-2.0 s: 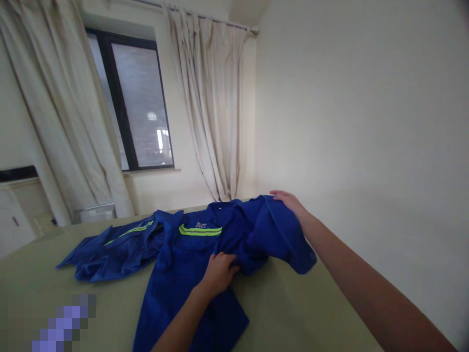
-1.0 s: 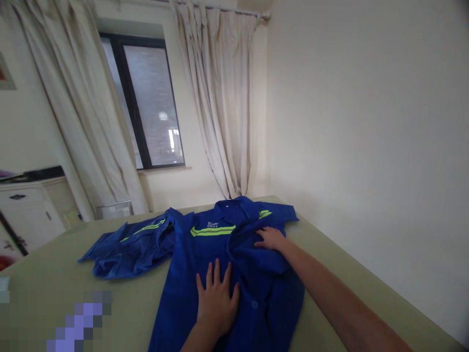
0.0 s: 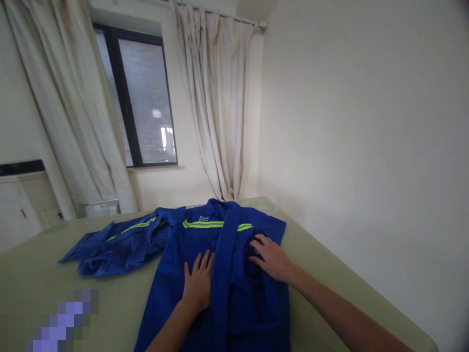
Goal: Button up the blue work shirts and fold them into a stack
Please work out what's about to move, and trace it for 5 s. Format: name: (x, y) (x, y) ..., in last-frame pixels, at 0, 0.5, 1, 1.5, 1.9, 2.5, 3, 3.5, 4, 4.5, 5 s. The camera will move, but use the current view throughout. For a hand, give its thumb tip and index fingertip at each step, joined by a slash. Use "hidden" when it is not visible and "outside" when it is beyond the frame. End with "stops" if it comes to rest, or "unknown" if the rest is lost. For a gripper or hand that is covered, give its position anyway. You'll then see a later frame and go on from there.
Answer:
left hand: (211, 280)/(215, 254) (209, 263)/(205, 249) (207, 260)/(203, 247) (198, 250)/(198, 243) (236, 314)/(239, 289) (214, 278)/(217, 274) (212, 283)/(221, 287) (219, 288)/(215, 292) (218, 288)/(219, 293) (217, 287)/(216, 292) (223, 295)/(217, 299)
right hand: (251, 255)/(250, 245) (282, 219)/(280, 215) (232, 251)/(234, 239) (222, 292)/(234, 284) (258, 239)/(253, 238) (275, 235)/(270, 219) (229, 273)/(225, 261) (220, 296)/(216, 277) (223, 289)/(222, 284) (224, 290)/(220, 291) (229, 291)/(222, 293)

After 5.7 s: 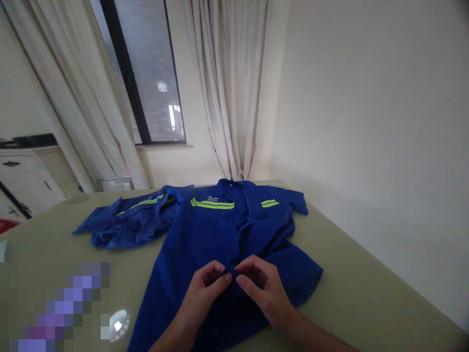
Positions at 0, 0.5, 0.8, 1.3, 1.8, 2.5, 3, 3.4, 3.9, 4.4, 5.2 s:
left hand: (232, 274)/(225, 280) (232, 276)/(227, 270) (231, 277)/(228, 276) (225, 277)/(224, 279) (228, 279)/(233, 275) (256, 346)/(253, 349) (233, 279)/(237, 291) (231, 282)/(234, 282) (237, 264)/(237, 261) (232, 274)/(231, 275) (238, 269)/(235, 282)
right hand: (235, 281)/(235, 274) (233, 276)/(236, 268) (234, 280)/(235, 268) (233, 285)/(237, 271) (234, 285)/(236, 280) (239, 268)/(242, 266) (247, 256)/(249, 253) (246, 254)/(245, 255) (242, 257)/(235, 257) (247, 255)/(243, 233) (273, 237)/(269, 237)

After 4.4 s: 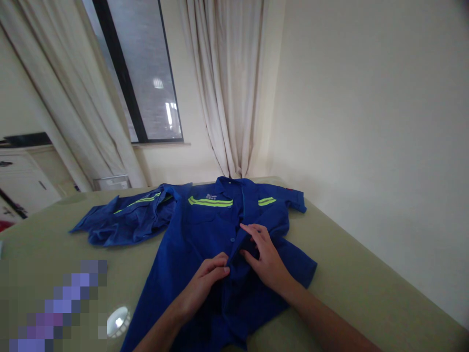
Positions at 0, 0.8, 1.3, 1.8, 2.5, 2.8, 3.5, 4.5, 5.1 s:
left hand: (229, 268)/(228, 269) (235, 264)/(233, 276) (242, 296)/(251, 297) (235, 270)/(242, 261) (216, 257)/(225, 248) (221, 253)/(223, 251) (216, 252)/(225, 257) (222, 251)/(226, 259) (222, 258)/(230, 257)
right hand: (244, 250)/(240, 229) (270, 232)/(266, 232) (218, 232)/(208, 217) (252, 211)/(257, 210) (244, 235)/(247, 229) (247, 233)/(252, 230) (245, 237)/(252, 234) (249, 233)/(245, 233) (237, 258)/(238, 263)

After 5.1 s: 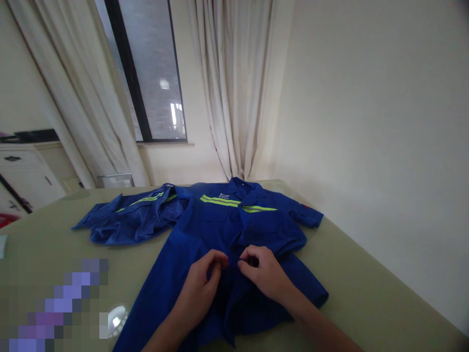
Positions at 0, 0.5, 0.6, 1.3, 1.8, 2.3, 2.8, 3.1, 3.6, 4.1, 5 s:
left hand: (224, 263)/(232, 262) (226, 272)/(233, 271) (224, 264)/(232, 260) (228, 273)/(230, 271) (225, 267)/(230, 267) (225, 272)/(229, 273) (225, 270)/(229, 272) (226, 269)/(229, 278) (228, 272)/(231, 276) (229, 268)/(233, 267) (225, 268)/(231, 268)
right hand: (239, 263)/(240, 269) (237, 255)/(245, 262) (237, 260)/(244, 263) (235, 263)/(238, 266) (234, 265)/(239, 268) (233, 263)/(238, 269) (235, 266)/(235, 270) (232, 272)/(233, 271) (235, 267)/(233, 268) (234, 259)/(236, 260) (228, 268)/(233, 266)

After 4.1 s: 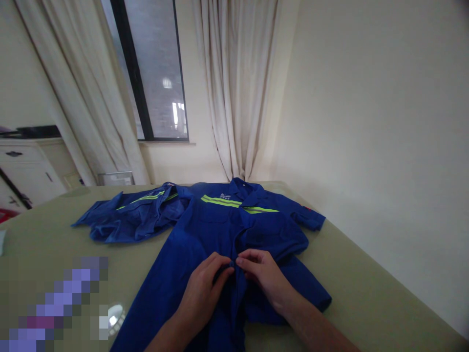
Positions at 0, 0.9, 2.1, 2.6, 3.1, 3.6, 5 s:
blue work shirt with neon stripes: (237, 244) (236, 244) (236, 244) (235, 246) (233, 247) (245, 267) (234, 250)
left hand: (230, 269)/(234, 268) (226, 269)/(232, 269) (231, 262)/(229, 267) (228, 270)/(235, 264) (181, 280)/(186, 263) (166, 316)/(168, 317) (228, 250)/(231, 250)
right hand: (234, 260)/(236, 261) (229, 269)/(234, 267) (234, 266)/(228, 267) (233, 260)/(233, 266) (282, 309)/(276, 271) (346, 317)/(349, 312) (236, 252)/(244, 256)

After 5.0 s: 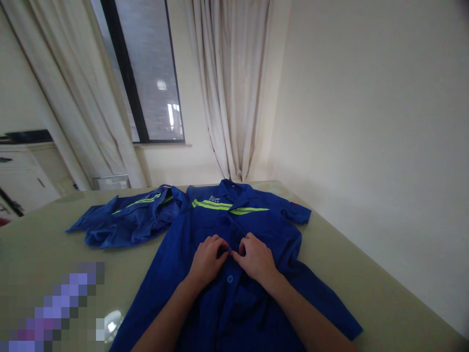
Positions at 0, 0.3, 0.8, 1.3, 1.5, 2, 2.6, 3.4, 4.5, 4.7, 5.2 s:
left hand: (225, 251)/(228, 251) (228, 255)/(229, 253) (228, 252)/(232, 253) (226, 253)/(231, 254) (225, 252)/(230, 253) (225, 250)/(230, 253) (226, 252)/(230, 254) (228, 248)/(229, 249) (229, 248)/(229, 248) (229, 251)/(235, 246) (209, 252)/(206, 236)
right hand: (233, 252)/(242, 255) (240, 246)/(240, 249) (238, 253)/(236, 250) (240, 250)/(234, 247) (236, 244)/(237, 250) (232, 248)/(229, 253) (234, 248)/(230, 253) (235, 252)/(232, 252) (231, 251)/(236, 252) (233, 248)/(235, 250) (252, 270)/(251, 249)

